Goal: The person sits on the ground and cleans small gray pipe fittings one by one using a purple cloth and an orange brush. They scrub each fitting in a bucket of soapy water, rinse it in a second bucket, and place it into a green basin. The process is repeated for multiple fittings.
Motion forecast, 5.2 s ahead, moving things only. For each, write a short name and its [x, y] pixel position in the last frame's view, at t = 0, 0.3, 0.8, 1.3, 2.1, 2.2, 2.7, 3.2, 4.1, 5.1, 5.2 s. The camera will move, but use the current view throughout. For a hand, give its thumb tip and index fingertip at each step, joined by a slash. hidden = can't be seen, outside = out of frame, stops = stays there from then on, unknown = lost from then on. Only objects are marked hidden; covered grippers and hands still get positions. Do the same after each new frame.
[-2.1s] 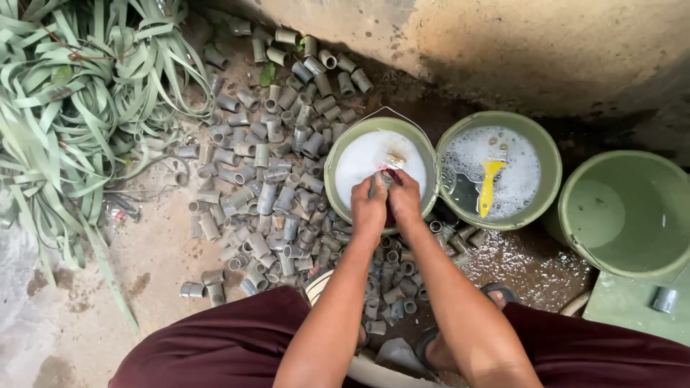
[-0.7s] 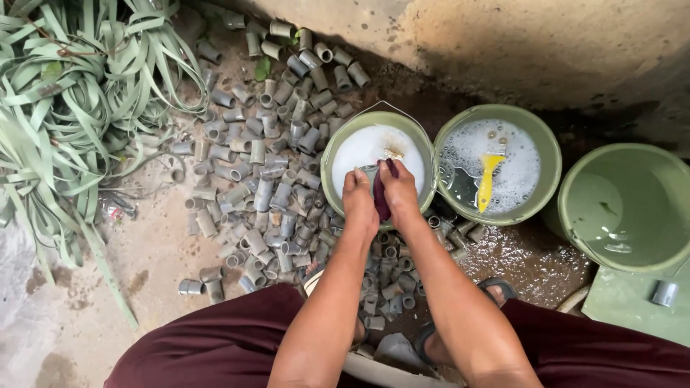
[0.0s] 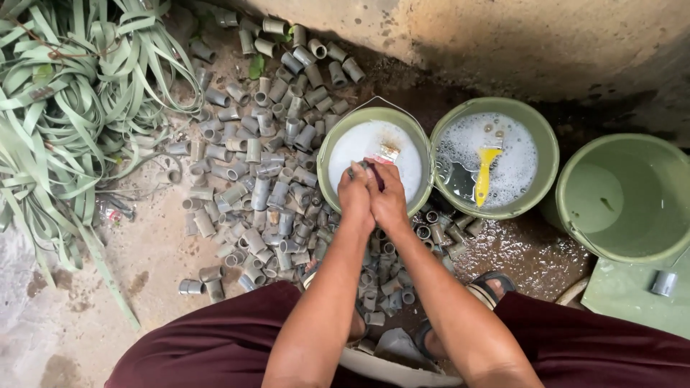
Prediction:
gray pipe fitting: [359, 169] [367, 174] [367, 170] [366, 166] [377, 172] [375, 174] [374, 169] [373, 168] [360, 164] [358, 164] [365, 162]
purple cloth: [376, 175] [385, 164] [359, 166] [381, 175] [390, 191] [390, 189] [393, 187] [390, 181] [371, 187] [373, 197] [377, 196]
left hand: [362, 163]/[367, 162] [352, 165]/[366, 158] [334, 146]/[357, 144] [348, 157]/[372, 147] [382, 177]/[382, 158] [371, 167]/[370, 157] [378, 173]/[368, 158] [375, 167]/[361, 161] [357, 144]/[350, 154] [350, 156]/[348, 147] [355, 157]/[353, 148]
right hand: [369, 177]/[372, 166] [375, 154]/[376, 163] [357, 182]/[340, 176] [378, 164]/[379, 162] [381, 169]/[383, 160] [377, 176]/[382, 161] [384, 172]/[389, 159] [378, 171]/[384, 158] [376, 199]/[365, 185] [364, 187]/[364, 177] [372, 183]/[374, 174]

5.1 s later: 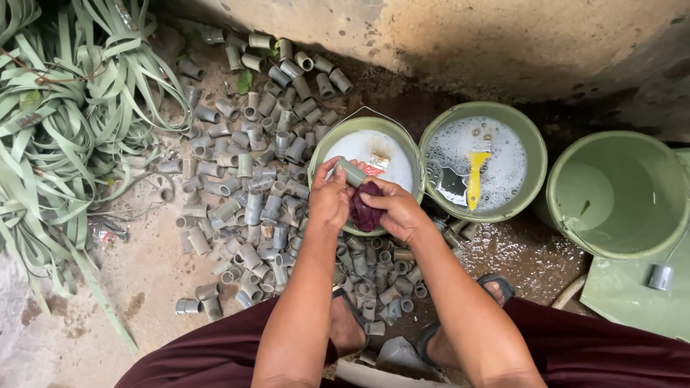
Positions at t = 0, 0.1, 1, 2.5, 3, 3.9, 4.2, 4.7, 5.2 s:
gray pipe fitting: [350, 174] [358, 171] [347, 173] [360, 173] [351, 172] [357, 175] [351, 178] [357, 186] [339, 175]
purple cloth: [367, 207] [371, 206] [372, 193] [374, 201] [364, 190] [369, 219] [360, 210] [370, 214] [382, 194]
left hand: [342, 166]/[340, 157] [348, 167]/[345, 158] [344, 167]/[339, 171] [361, 159]/[355, 165] [346, 163]/[344, 165] [350, 177]/[339, 164] [352, 170]/[343, 171] [368, 186]/[349, 160] [325, 169]/[337, 169]
right hand: [357, 197]/[357, 187] [365, 192]/[367, 183] [358, 189]/[360, 180] [368, 190]/[368, 184] [359, 208]/[356, 185] [358, 202]/[362, 178] [353, 205]/[355, 199] [363, 202]/[359, 183] [383, 183]/[393, 162]

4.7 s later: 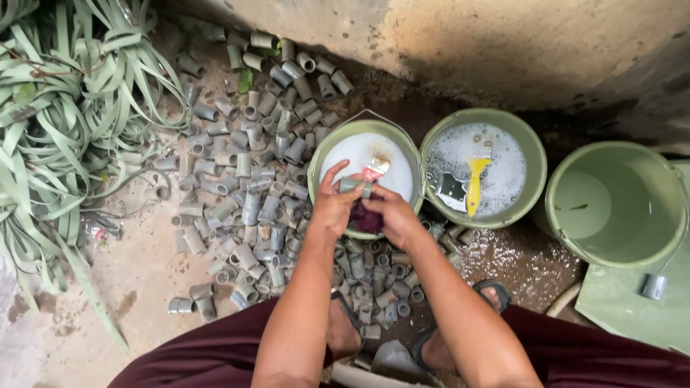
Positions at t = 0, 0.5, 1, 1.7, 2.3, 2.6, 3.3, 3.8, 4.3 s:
gray pipe fitting: [355, 189] [336, 178] [356, 185] [363, 190] [352, 192] [348, 185] [359, 181] stops
purple cloth: [368, 217] [380, 197] [383, 193] [382, 198] [374, 200] [369, 199] [375, 199] stops
left hand: [366, 189]/[347, 162] [323, 171]/[334, 171] [367, 192]/[358, 173] [369, 190]/[366, 181] [340, 170]/[355, 196] [349, 181]/[351, 179] [343, 167]/[341, 176] [349, 163]/[355, 174] [350, 178]/[356, 167]
right hand: [361, 205]/[357, 186] [381, 186]/[391, 165] [384, 176]/[377, 170] [380, 175]/[379, 171] [366, 190]/[366, 179] [364, 193]/[358, 181] [366, 191]/[364, 178] stops

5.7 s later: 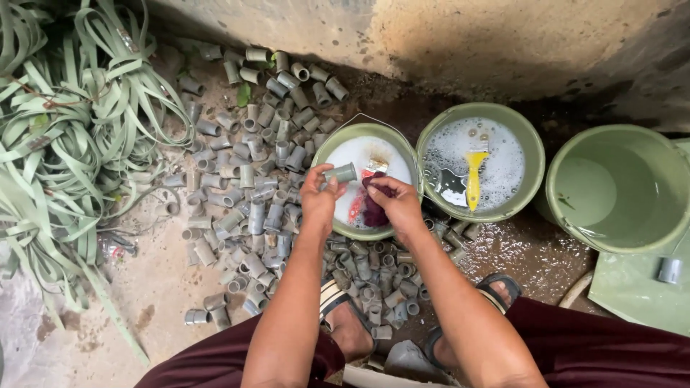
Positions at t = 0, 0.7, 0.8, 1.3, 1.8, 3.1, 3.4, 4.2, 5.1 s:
gray pipe fitting: [341, 174] [341, 182] [344, 182] [350, 195] [353, 184] [392, 157] [436, 171] hidden [598, 163]
purple cloth: [375, 202] [373, 186] [373, 183] [372, 172] [370, 201] [383, 195] [387, 202] stops
left hand: [332, 179]/[332, 166] [324, 173]/[338, 168] [327, 176]/[339, 170] [364, 193]/[359, 192] [347, 179]/[356, 185] [386, 189]/[376, 176] [382, 213]/[373, 220] [392, 208]/[382, 191] [395, 209]/[386, 207]
right hand: [369, 190]/[370, 181] [372, 217]/[372, 212] [368, 222]/[364, 209] [369, 159]/[379, 156] [359, 193]/[362, 190] [383, 162]/[388, 150] [434, 183]/[445, 168] [455, 194]/[454, 180] [592, 153]/[606, 161]

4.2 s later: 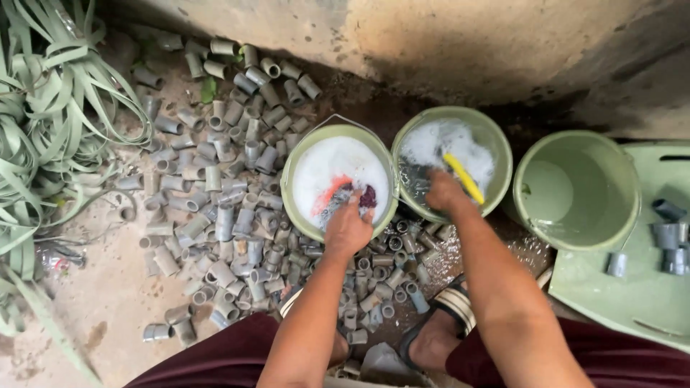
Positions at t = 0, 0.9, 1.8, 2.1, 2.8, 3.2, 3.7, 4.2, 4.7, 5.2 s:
gray pipe fitting: hidden [563, 168] [568, 174] [577, 175] [655, 265] outside outside outside hidden hidden
purple cloth: [367, 197] [367, 197] [367, 197] [367, 197] [367, 197] [367, 197] [367, 197] [367, 197] [367, 197] [352, 202]
gray pipe fitting: hidden hidden hidden hidden hidden hidden hidden [424, 234] [424, 238] [316, 192]
left hand: [370, 211]/[360, 194] [373, 212]/[364, 210] [372, 210]/[365, 213] [372, 213]/[365, 217] [370, 211]/[362, 215] [365, 210]/[355, 209] [365, 221]/[358, 218] [370, 233]/[364, 230] [368, 237]/[365, 231] [320, 195]/[326, 197]
right hand: [430, 196]/[429, 182] [555, 158]/[567, 166] [551, 184]/[567, 163] [573, 195]/[579, 176] [661, 275]/[642, 268] [641, 188]/[640, 191] [418, 238]/[421, 242] [419, 242]/[417, 234] [420, 244]/[419, 237] [350, 218]/[360, 200]

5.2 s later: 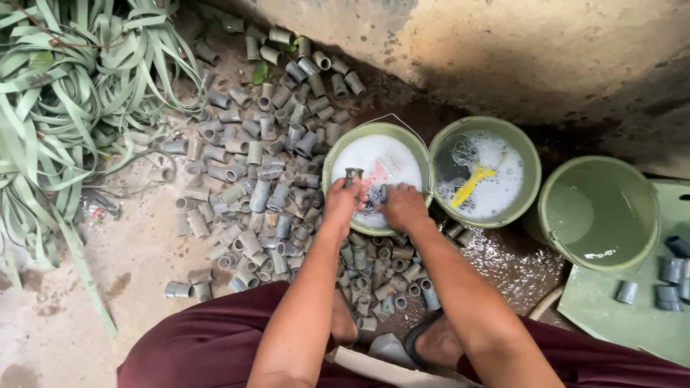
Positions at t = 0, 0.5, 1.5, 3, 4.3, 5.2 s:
purple cloth: [381, 195] [371, 203] [373, 175] [378, 178] [397, 188] [391, 188]
gray pipe fitting: [353, 178] [355, 190] [360, 176] [360, 184] [378, 177] [378, 175]
left hand: [357, 182]/[361, 185] [350, 180]/[353, 180] [362, 178]/[366, 176] [359, 178]/[366, 174] [361, 170]/[377, 167] [371, 160]/[378, 177]
right hand: [378, 209]/[388, 194] [361, 178]/[364, 188] [372, 179]/[370, 181] [372, 175]/[379, 172] [391, 175]/[389, 176] [383, 171]/[384, 169]

